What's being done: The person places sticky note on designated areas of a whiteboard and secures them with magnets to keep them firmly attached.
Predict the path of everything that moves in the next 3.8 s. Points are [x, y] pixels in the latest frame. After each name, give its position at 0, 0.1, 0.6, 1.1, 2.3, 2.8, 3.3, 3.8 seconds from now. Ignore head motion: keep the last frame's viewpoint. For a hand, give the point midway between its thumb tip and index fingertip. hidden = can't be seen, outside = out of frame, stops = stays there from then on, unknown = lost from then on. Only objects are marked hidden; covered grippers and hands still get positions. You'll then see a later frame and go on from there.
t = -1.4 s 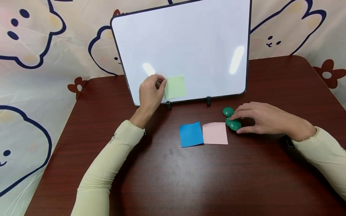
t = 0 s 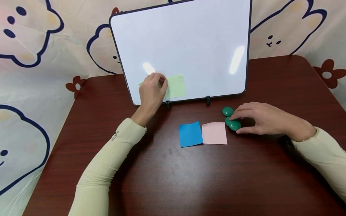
round green magnet: [235, 125] [235, 125] [234, 125] [231, 122] [217, 117] [210, 116] [205, 114] [201, 113]
right hand: [231, 127] [231, 127] [231, 127] [228, 125] [214, 119] [206, 118] [201, 116] [196, 116]

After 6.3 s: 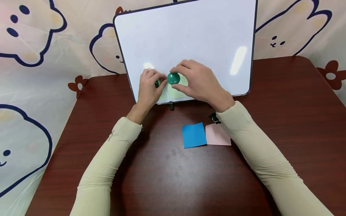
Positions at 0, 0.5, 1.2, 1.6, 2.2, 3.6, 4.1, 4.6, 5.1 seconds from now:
left hand: [164, 79] [164, 79] [165, 79] [164, 79] [164, 79] [174, 103] [180, 129] stops
right hand: [169, 81] [171, 82] [171, 81] [172, 81] [174, 80] [202, 101] [217, 106] [225, 110] [229, 111]

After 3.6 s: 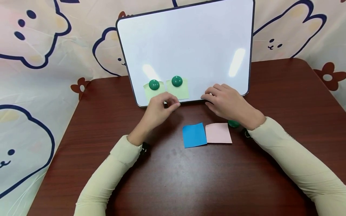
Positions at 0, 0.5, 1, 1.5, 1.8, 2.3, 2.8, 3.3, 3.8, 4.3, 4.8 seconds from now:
blue sticky note: [195, 135] [195, 135] [195, 135] [194, 135] [194, 135] [190, 139] [191, 129] [190, 123] [193, 117] [192, 110] [197, 104]
left hand: [175, 104] [181, 129] [182, 128] [182, 129] [183, 130] [184, 128] [183, 119] [181, 114] [182, 111] [182, 103] [184, 98]
right hand: [202, 101] [217, 107] [224, 111] [228, 111] [228, 114] [226, 114] stops

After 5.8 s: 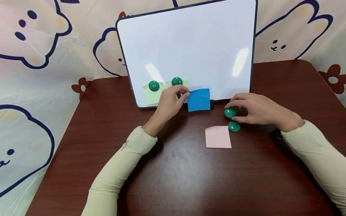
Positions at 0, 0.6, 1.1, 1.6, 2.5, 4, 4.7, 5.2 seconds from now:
blue sticky note: [199, 100] [200, 97] [202, 94] [201, 90] stops
left hand: [186, 93] [188, 90] [189, 86] [189, 83] [189, 80] stops

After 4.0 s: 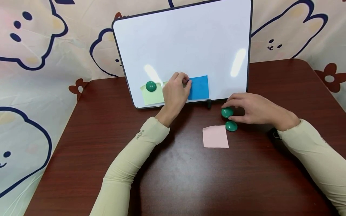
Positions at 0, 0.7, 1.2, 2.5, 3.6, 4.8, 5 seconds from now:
round green magnet: [227, 112] [227, 112] [227, 112] [224, 98] [210, 94] [203, 87] [203, 87]
right hand: [223, 115] [223, 114] [223, 114] [221, 101] [207, 96] [199, 89] [198, 88]

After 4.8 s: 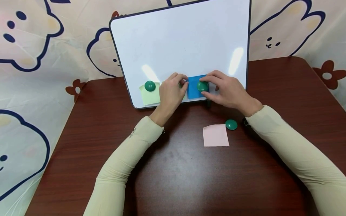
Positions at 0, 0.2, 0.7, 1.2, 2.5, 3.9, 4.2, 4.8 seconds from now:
round green magnet: [203, 86] [202, 86] [199, 82] [197, 80] stops
left hand: [185, 81] [184, 81] [184, 80] [184, 80] [185, 88] [204, 129] [204, 128] [203, 125]
right hand: [198, 88] [198, 88] [195, 84] [193, 81] [200, 83] [221, 121] [226, 125] [227, 126]

